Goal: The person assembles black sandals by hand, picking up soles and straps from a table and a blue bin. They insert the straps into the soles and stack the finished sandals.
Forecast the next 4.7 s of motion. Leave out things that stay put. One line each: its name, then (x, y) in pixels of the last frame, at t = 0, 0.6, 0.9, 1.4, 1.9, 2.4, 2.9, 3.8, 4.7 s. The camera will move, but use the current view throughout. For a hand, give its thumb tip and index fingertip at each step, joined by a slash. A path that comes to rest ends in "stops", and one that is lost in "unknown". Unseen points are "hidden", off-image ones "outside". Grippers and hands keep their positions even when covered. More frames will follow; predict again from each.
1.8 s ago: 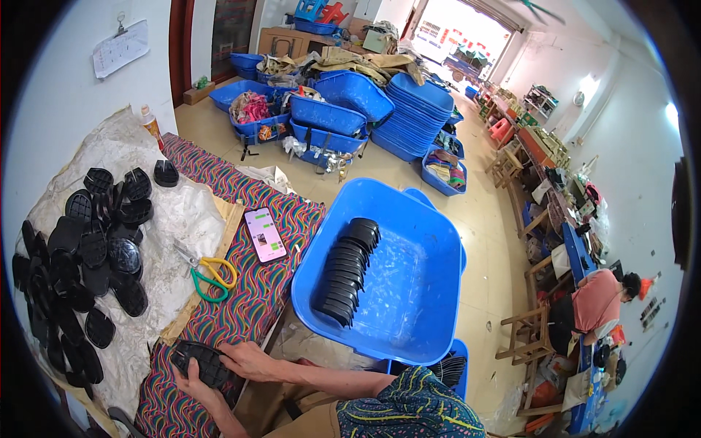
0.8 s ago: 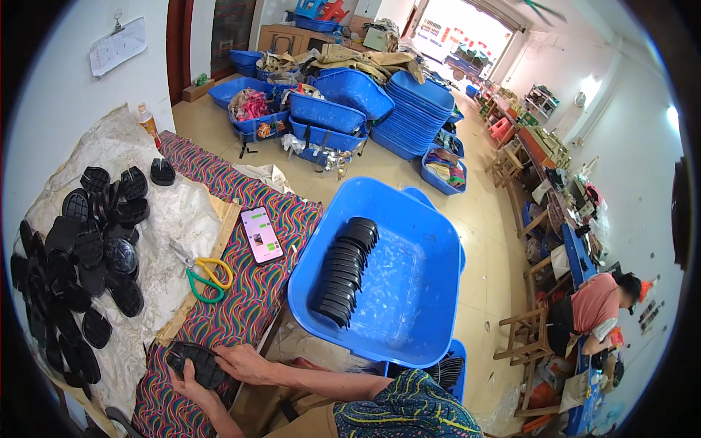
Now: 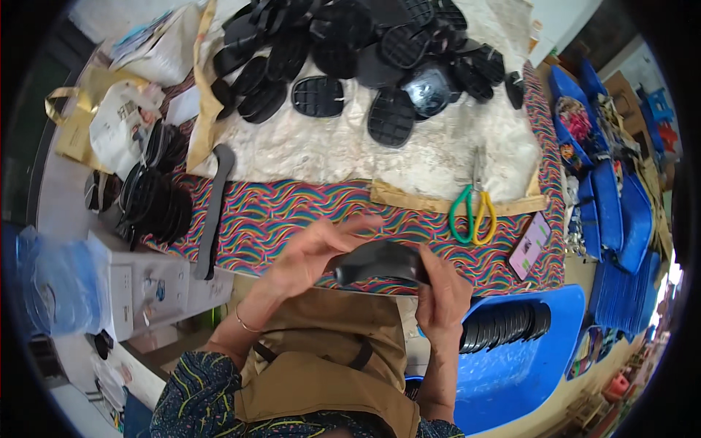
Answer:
black plastic heel block: (378, 266) (331, 272) (325, 276) (337, 282) (335, 281) (338, 279) (341, 274) (347, 315) (352, 326)
black wrapping strip: (380, 256) (377, 283) (370, 289) (365, 297) (352, 307) (354, 296) (353, 276) (383, 304) (372, 278)
left hand: (333, 267)/(348, 244) (344, 286)/(331, 258) (309, 278)/(316, 239) (341, 296)/(348, 270) (332, 303)/(337, 275) (331, 300)/(335, 272) (336, 282)/(346, 239) (355, 318)/(384, 297) (353, 306)/(352, 262)
right hand: (417, 280)/(422, 248) (371, 291)/(361, 267) (363, 296)/(351, 270) (374, 302)/(388, 269) (369, 327)/(381, 321) (372, 300)/(375, 296) (370, 280)/(368, 281) (423, 310)/(428, 300) (394, 339)/(399, 329)

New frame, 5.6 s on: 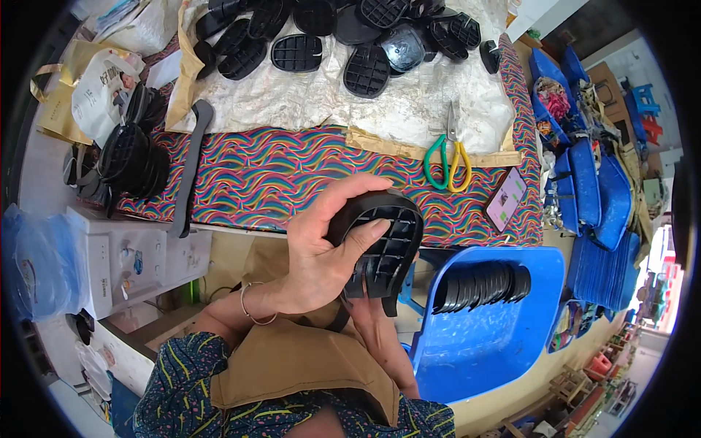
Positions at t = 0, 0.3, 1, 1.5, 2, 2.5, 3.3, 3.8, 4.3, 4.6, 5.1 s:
black plastic heel block: (378, 246) (375, 232) (379, 241) (372, 238) (379, 258) (374, 263) (421, 258) (408, 251) (403, 257) (398, 255) (384, 250)
black wrapping strip: (386, 198) (378, 185) (384, 220) (378, 202) (386, 223) (383, 229) (433, 221) (420, 217) (415, 223) (413, 220) (399, 214)
left hand: (380, 222)/(378, 180) (377, 215)/(372, 173) (378, 228)/(377, 192) (373, 223)/(368, 187) (390, 245)/(392, 213) (391, 256)/(401, 221) (370, 208)/(397, 196) (377, 244)/(382, 221) (389, 239)/(390, 223) (393, 232)/(402, 209) (391, 248)/(407, 203)
right hand: (403, 244)/(365, 224) (407, 257)/(384, 239) (403, 259)/(386, 243) (406, 249)/(392, 245) (419, 242)/(408, 228) (405, 243)/(405, 228) (467, 242)/(456, 224) (450, 246)/(447, 230) (444, 249)/(435, 232) (442, 244)/(433, 229) (428, 240)/(415, 227)

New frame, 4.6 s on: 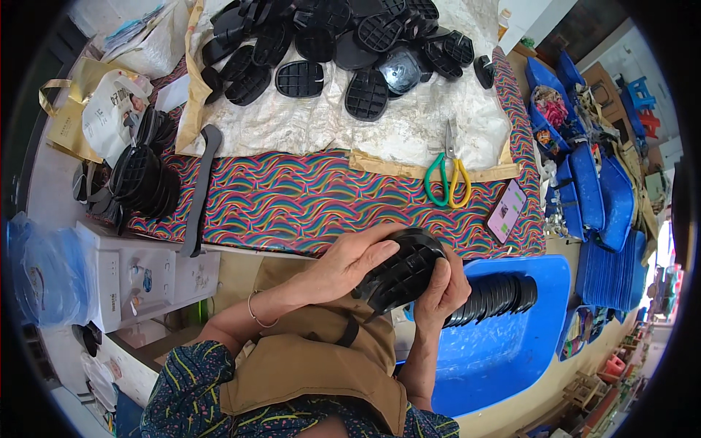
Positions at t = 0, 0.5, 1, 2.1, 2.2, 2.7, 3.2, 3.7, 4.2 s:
black plastic heel block: (402, 269) (389, 266) (367, 286) (383, 271) (380, 270) (376, 254) (378, 231) (375, 235) (384, 256)
black wrapping strip: (415, 237) (402, 231) (381, 251) (387, 238) (387, 235) (383, 216) (383, 196) (383, 191) (395, 212)
left hand: (396, 248)/(405, 226) (395, 263)/(409, 220) (378, 285)/(403, 237) (386, 264)/(396, 219) (386, 263)/(393, 218) (379, 245)/(381, 205) (371, 227)/(359, 185) (373, 225)/(366, 185) (375, 245)/(389, 207)
right hand: (443, 257)/(435, 245) (430, 255)/(418, 244) (400, 255)/(394, 250) (395, 252)/(402, 231) (406, 247)/(403, 227) (411, 244)/(412, 222) (389, 263)/(384, 248) (404, 239)/(407, 219) (414, 226)/(412, 211)

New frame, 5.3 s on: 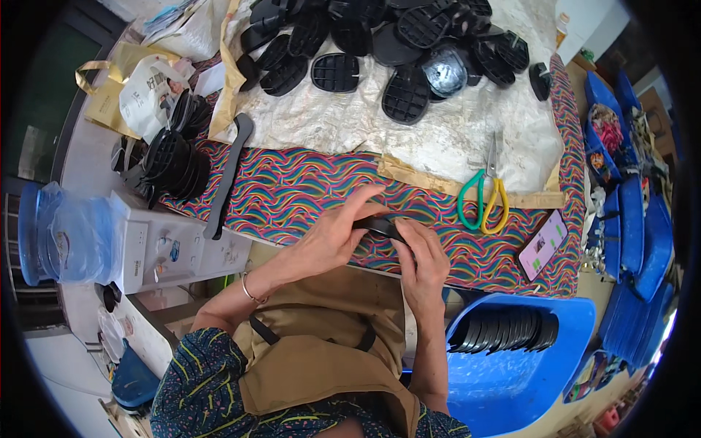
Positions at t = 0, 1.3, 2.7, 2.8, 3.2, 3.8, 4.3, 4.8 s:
black plastic heel block: (378, 230) (379, 220) (391, 223) (392, 217) (394, 219) (393, 221) (391, 216) (393, 212)
black wrapping strip: (378, 223) (385, 217) (396, 204) (397, 210) (397, 212) (395, 219) (394, 209) (392, 206)
left hand: (359, 231)/(380, 188) (372, 222)/(373, 198) (381, 219)/(383, 194) (372, 219)/(382, 196) (376, 222)/(391, 199) (378, 219)/(393, 210) (378, 212)/(393, 201) (385, 213)/(399, 200)
right hand: (397, 244)/(401, 222) (389, 239)/(391, 210) (425, 234)/(426, 217) (419, 235)/(427, 217) (395, 215)/(405, 220) (403, 206)/(400, 220) (415, 210)/(424, 210) (403, 221)/(411, 216)

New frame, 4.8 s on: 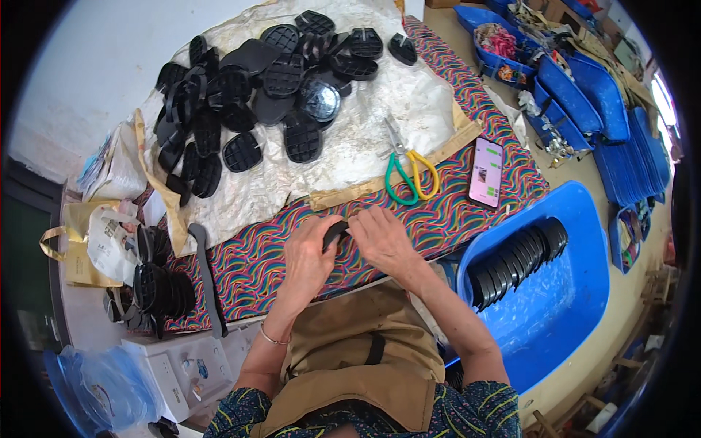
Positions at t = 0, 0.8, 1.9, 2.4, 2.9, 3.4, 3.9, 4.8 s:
black plastic heel block: (340, 233) (330, 234) (354, 267) (351, 274) (342, 282) (335, 295) (338, 292) (320, 296)
left hand: (334, 237)/(336, 221) (331, 236)/(330, 221) (293, 286)/(311, 254) (313, 281)/(332, 270) (308, 271)/(321, 251) (311, 277)/(329, 265) (319, 283)/(333, 258) (295, 268)/(313, 260)
right hand: (353, 235)/(356, 227) (348, 236)/(355, 240) (405, 249)/(376, 230) (403, 256)/(378, 248) (384, 264)/(362, 257) (362, 270)/(353, 271) (365, 263)/(355, 271) (351, 264)/(333, 267)

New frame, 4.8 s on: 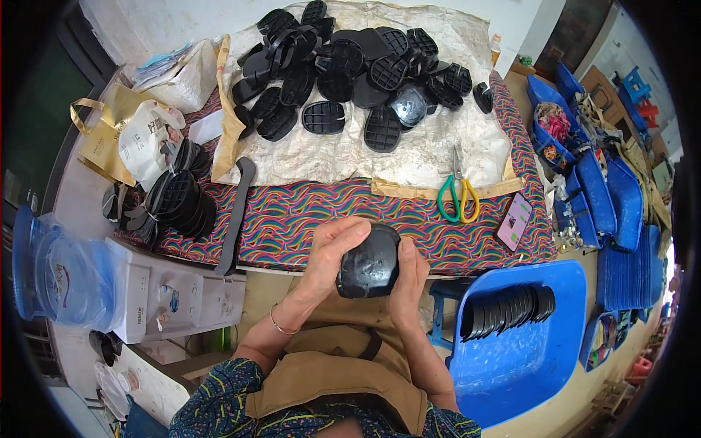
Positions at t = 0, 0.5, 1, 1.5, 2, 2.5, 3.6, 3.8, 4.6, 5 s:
black plastic heel block: (368, 261) (377, 246) (363, 242) (372, 236) (366, 228) (363, 226) (188, 144) (182, 153) (173, 188) (172, 206)
left hand: (363, 226)/(377, 226) (361, 213)/(381, 204) (336, 199)/(371, 192) (337, 189)/(370, 185) (329, 195)/(357, 184) (325, 191)/(353, 185) (210, 134)/(196, 121) (200, 151)/(177, 137) (199, 190)/(176, 163) (189, 211)/(165, 181)
right hand: (407, 241)/(384, 241) (411, 244)/(393, 235) (398, 249)/(385, 235) (401, 245)/(400, 222) (368, 252)/(394, 213) (369, 250)/(389, 211) (361, 275)/(362, 287) (368, 262)/(368, 270) (254, 225)/(251, 223) (214, 217)/(212, 205)

